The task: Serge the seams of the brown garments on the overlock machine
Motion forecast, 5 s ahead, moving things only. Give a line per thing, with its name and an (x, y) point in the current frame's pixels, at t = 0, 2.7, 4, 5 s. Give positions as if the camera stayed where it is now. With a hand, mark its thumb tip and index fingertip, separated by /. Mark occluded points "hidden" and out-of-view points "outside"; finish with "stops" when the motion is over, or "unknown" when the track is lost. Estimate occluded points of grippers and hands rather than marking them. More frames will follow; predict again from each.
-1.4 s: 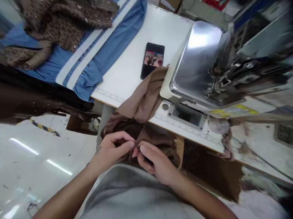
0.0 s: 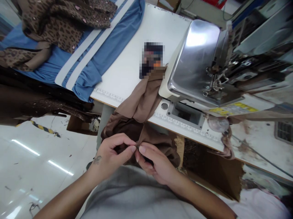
plain brown garment: (139, 120) (157, 131) (138, 122) (139, 122)
black thread snips: (146, 158) (262, 138) stops
left hand: (134, 146)/(136, 147) (148, 139)/(139, 141) (126, 145)/(126, 145) (129, 145)/(130, 145)
right hand: (138, 146)/(138, 158) (203, 177)/(191, 173) (141, 155)/(129, 145) (144, 155)/(131, 145)

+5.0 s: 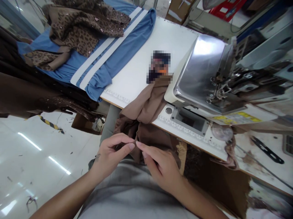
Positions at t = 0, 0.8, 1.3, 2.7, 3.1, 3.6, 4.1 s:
left hand: (134, 144)/(134, 144) (138, 146)/(137, 148) (134, 137)/(141, 135) (130, 129)/(127, 125) (129, 138)/(124, 132) (130, 139)/(126, 135) (130, 141)/(126, 135)
right hand: (147, 155)/(136, 144) (148, 157)/(139, 147) (160, 160)/(154, 150) (151, 143)/(142, 140) (144, 147)/(134, 139) (146, 151)/(135, 140) (146, 151)/(136, 140)

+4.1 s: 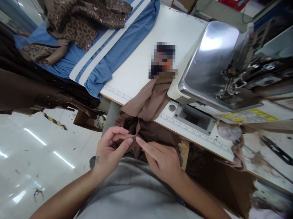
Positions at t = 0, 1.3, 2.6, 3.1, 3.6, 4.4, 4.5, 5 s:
left hand: (130, 139)/(126, 133) (132, 135)/(135, 136) (117, 131)/(114, 139) (132, 133)/(130, 134) (135, 134)/(135, 135) (136, 137)/(137, 139) (137, 138)/(138, 140) (133, 138)/(138, 136)
right hand: (148, 149)/(136, 138) (153, 144)/(154, 134) (172, 145)/(169, 147) (142, 141)/(136, 136) (148, 144)/(139, 134) (148, 147)/(139, 139) (148, 147)/(140, 142) (153, 150)/(150, 158)

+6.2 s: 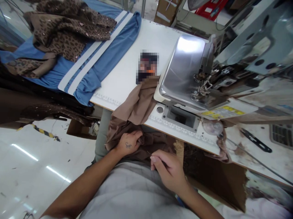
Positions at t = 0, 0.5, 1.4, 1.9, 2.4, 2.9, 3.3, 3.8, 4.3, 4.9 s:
left hand: (139, 140)/(142, 138) (143, 136)/(142, 137) (140, 145)/(141, 138) (136, 147)/(135, 151) (130, 148)/(130, 147) (130, 149)/(135, 148) (141, 138)/(142, 138) (138, 137)/(142, 136) (140, 137)/(139, 133) (137, 143)/(138, 143)
right hand: (152, 156)/(153, 167) (148, 160)/(149, 171) (139, 146)/(141, 148) (142, 147)/(144, 153) (144, 151)/(145, 148) (144, 152)/(144, 156) (157, 148)/(157, 152) (157, 154)/(163, 159) (182, 153)/(176, 162) (146, 149)/(139, 145)

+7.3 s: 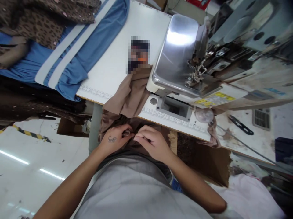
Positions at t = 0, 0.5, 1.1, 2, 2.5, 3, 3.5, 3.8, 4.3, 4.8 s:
plain brown garment: (130, 117) (130, 119) (132, 121) (126, 135) (138, 133) (138, 133) (138, 133) (134, 126) (133, 138) (129, 134)
black thread snips: (241, 125) (241, 125) (241, 125) (241, 125) (241, 125) (272, 145) (164, 154) (125, 149) (133, 177) (120, 156)
left hand: (132, 135)/(132, 133) (131, 138)/(136, 133) (126, 123)/(127, 123) (23, 150)/(41, 150) unknown
right hand: (135, 137)/(134, 141) (136, 136)/(141, 140) (154, 149)/(155, 142) (142, 154)/(140, 153) (247, 164)/(239, 158) (259, 144)/(257, 149) (158, 155)/(155, 151) (121, 153)/(126, 151) (122, 192)/(117, 164) (114, 159)/(121, 160)

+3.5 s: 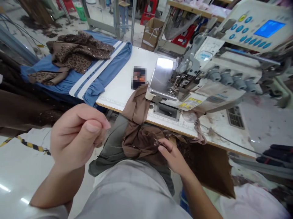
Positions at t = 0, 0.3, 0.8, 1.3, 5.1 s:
plain brown garment: (140, 131) (138, 123) (138, 130) (135, 128) (122, 123)
black thread snips: (163, 145) (132, 141) (139, 161) (128, 146) (135, 132)
left hand: (94, 124)/(105, 123) (84, 128)/(96, 129) unknown
right hand: (158, 144)/(156, 145) (129, 144)/(133, 143) (131, 172)/(126, 152) (124, 147)/(129, 150) (136, 136)/(136, 133)

